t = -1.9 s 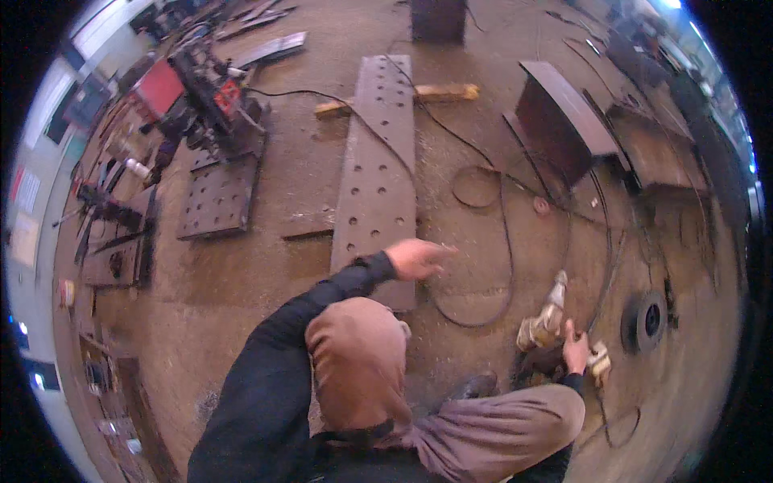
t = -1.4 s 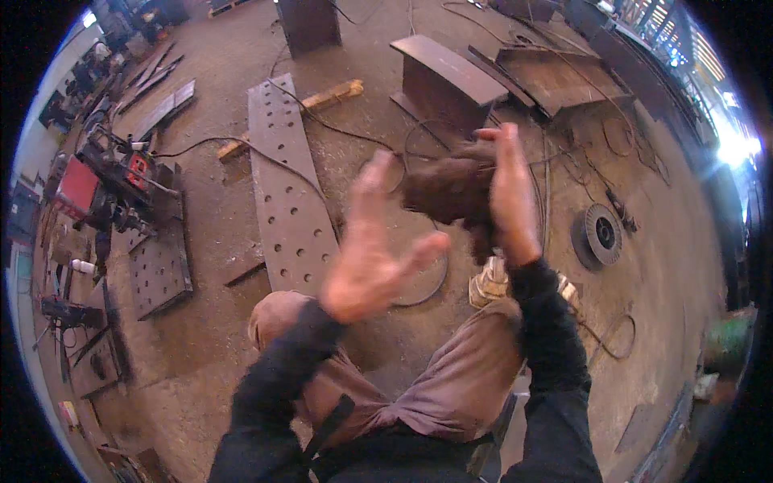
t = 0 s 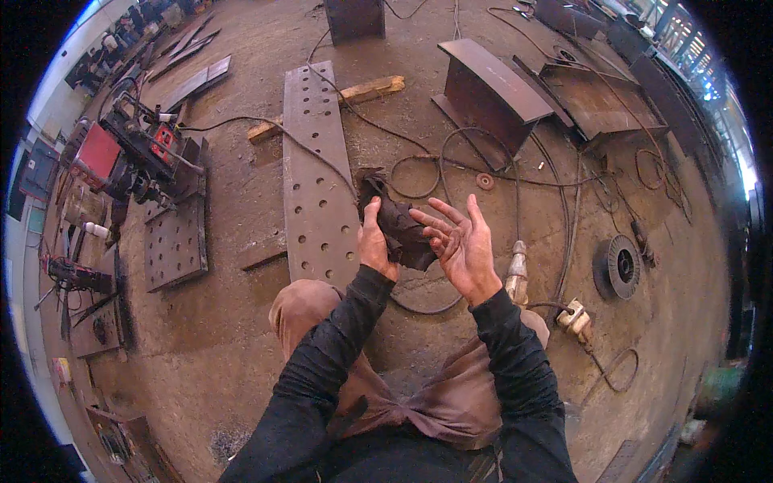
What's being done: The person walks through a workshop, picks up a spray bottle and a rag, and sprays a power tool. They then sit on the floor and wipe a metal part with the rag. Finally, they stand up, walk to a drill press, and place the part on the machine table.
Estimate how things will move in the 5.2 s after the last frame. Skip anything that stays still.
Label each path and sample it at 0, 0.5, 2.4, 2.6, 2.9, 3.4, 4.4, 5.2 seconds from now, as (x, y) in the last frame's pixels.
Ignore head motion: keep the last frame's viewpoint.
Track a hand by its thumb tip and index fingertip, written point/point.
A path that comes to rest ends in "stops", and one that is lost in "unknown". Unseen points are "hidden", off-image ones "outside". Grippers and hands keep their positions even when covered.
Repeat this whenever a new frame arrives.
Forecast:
dark rag: (400, 225) (405, 223) (413, 215) (391, 236) (476, 185) (407, 256) outside (64, 322)
left hand: (373, 199)/(390, 203) (375, 198)/(395, 200) (379, 197)/(405, 198) (359, 215)/(402, 205) (351, 218)/(405, 207) (389, 238)/(372, 218) outside (48, 316)/(69, 343)
right hand: (477, 195)/(435, 201) (480, 192)/(440, 200) (425, 213)/(428, 213) (430, 218)/(426, 218) (455, 208)/(464, 191) (412, 246)/(415, 220) (611, 335)/(609, 331) (163, 207)/(180, 214)

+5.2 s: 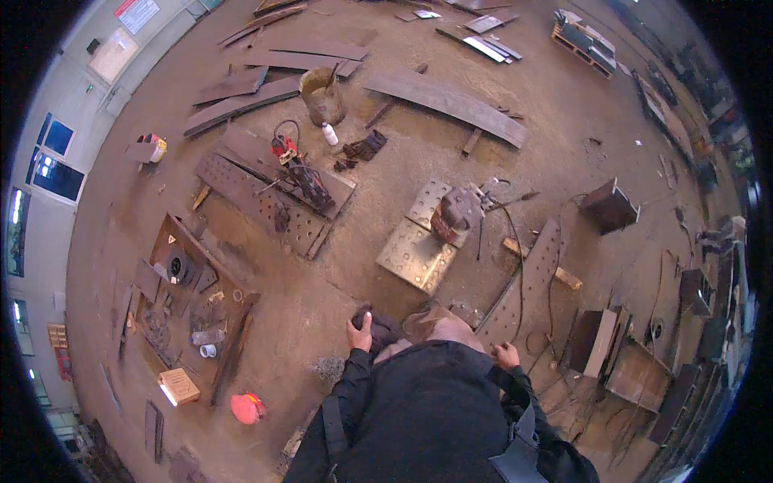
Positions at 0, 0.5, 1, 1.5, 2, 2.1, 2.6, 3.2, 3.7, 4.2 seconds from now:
dark rag: (379, 331) (323, 251) (306, 180) (358, 103) (454, 106) (446, 123) (426, 135) hidden hidden hidden
red and black magnetic drill with long feed handles: (463, 211) (463, 211) (463, 211) (463, 211) (463, 211) (463, 211) (449, 208) (436, 219) (434, 222) (429, 216)
left hand: (360, 315)/(340, 317) (305, 230)/(306, 243) (303, 166)/(288, 169) (368, 93)/(365, 91) (464, 111)/(460, 113) (453, 127)/(449, 129) (437, 171)/(435, 169) (469, 199)/(460, 193) (469, 199)/(460, 188) (467, 191)/(466, 184)
right hand: (486, 346)/(485, 348) (439, 248)/(439, 250) (405, 202)/(406, 207) (383, 203)/(380, 210) (523, 181)/(529, 193) (522, 188)/(521, 201) (517, 198)/(510, 203) (504, 204)/(497, 212) (498, 205)/(491, 214) (500, 221)/(491, 228)

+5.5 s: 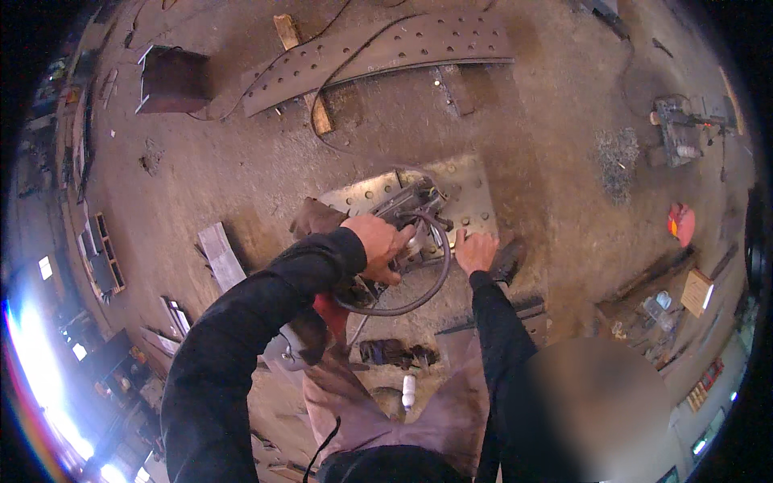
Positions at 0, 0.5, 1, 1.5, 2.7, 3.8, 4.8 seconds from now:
dark rag: (314, 220) (238, 238) (304, 365) (287, 306) (262, 304) hidden (357, 300)
red and black magnetic drill with long feed handles: (377, 256) (367, 250) (364, 254) (350, 204) (382, 223) (378, 209) (484, 159)
left hand: (392, 279)/(405, 228) (280, 210)/(274, 149) (311, 340)/(301, 322) (297, 294)/(284, 289) (271, 294)/(260, 292) (276, 315)/(273, 308) (359, 285)/(345, 257)
right hand: (463, 229)/(473, 239) (466, 262)/(470, 270) (466, 257)/(473, 266) (439, 285)/(445, 290) (416, 280)/(436, 283) (427, 285)/(430, 297) (430, 296)/(431, 302)

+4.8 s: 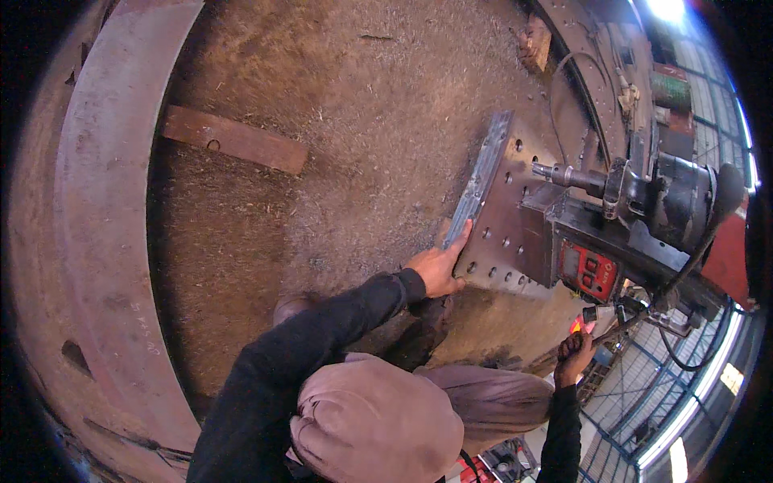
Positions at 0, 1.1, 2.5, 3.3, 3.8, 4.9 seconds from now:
dark rag: (435, 307) (439, 299) (448, 305) (621, 186) (521, 329) (540, 296)
red and black magnetic drill with long feed handles: (646, 235) (650, 237) (647, 234) (678, 270) (682, 243) (661, 265)
left hand: (458, 283)/(464, 221) (453, 277)/(463, 237) (476, 274)/(464, 212) (722, 179)/(709, 132) (604, 404)/(627, 389) (672, 409)/(677, 390)
right hand: (588, 329)/(582, 337) (590, 330)/(584, 343) (590, 333)/(580, 341) (577, 317)/(570, 330) (595, 296)/(593, 293) (574, 326)/(570, 326)

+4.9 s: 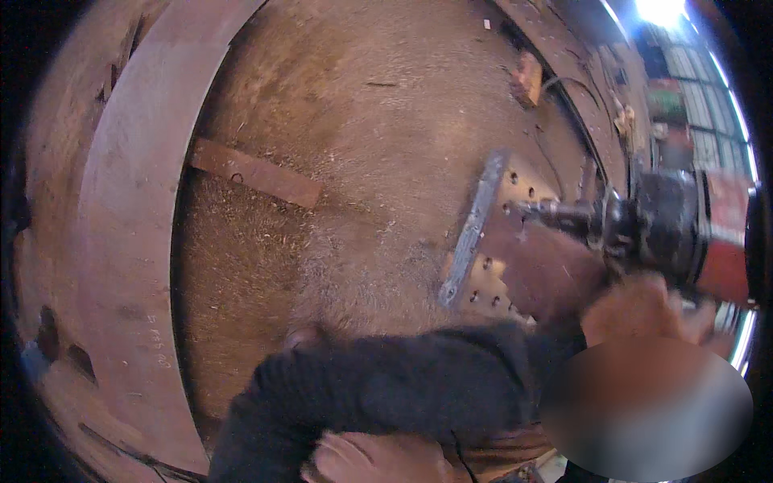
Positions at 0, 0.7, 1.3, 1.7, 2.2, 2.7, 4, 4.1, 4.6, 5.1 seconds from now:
dark rag: (550, 272) (538, 461) (264, 50) outside (314, 3) (473, 340) hidden hidden outside (662, 403)
red and black magnetic drill with long feed handles: (664, 235) (624, 210) (660, 271) (564, 177) (599, 157) (693, 277) stops
left hand: (699, 344)/(699, 324) (600, 398)/(612, 381) outside unknown
right hand: (596, 323)/(592, 324) (591, 297)/(586, 300) (589, 334)/(579, 324) (417, 472)/(409, 470) (353, 480)/(353, 476) (556, 416)/(558, 405) outside outside outside (629, 455)/(622, 454)

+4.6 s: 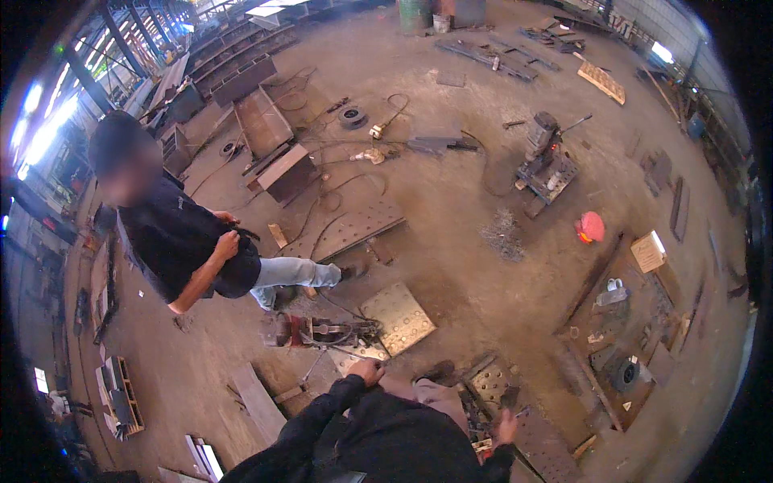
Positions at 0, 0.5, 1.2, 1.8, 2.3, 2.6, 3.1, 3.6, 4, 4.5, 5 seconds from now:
dark rag: (350, 394) (416, 334) (481, 385) (528, 419) outside outside (287, 447) (256, 431) (233, 417) (207, 398) (244, 382)
left hand: (384, 368)/(377, 367) (421, 306)/(413, 309) (494, 336)/(488, 326) (526, 444)/(531, 434) outside outside outside unknown
right hand: (509, 401)/(507, 402) (528, 346)/(528, 348) (400, 470)/(398, 464) (385, 376)/(384, 372) (338, 438)/(331, 439) outside (286, 452)/(287, 444) (350, 472)/(362, 465) (254, 466)/(261, 459) (211, 412)/(220, 412) (239, 376)/(257, 385)

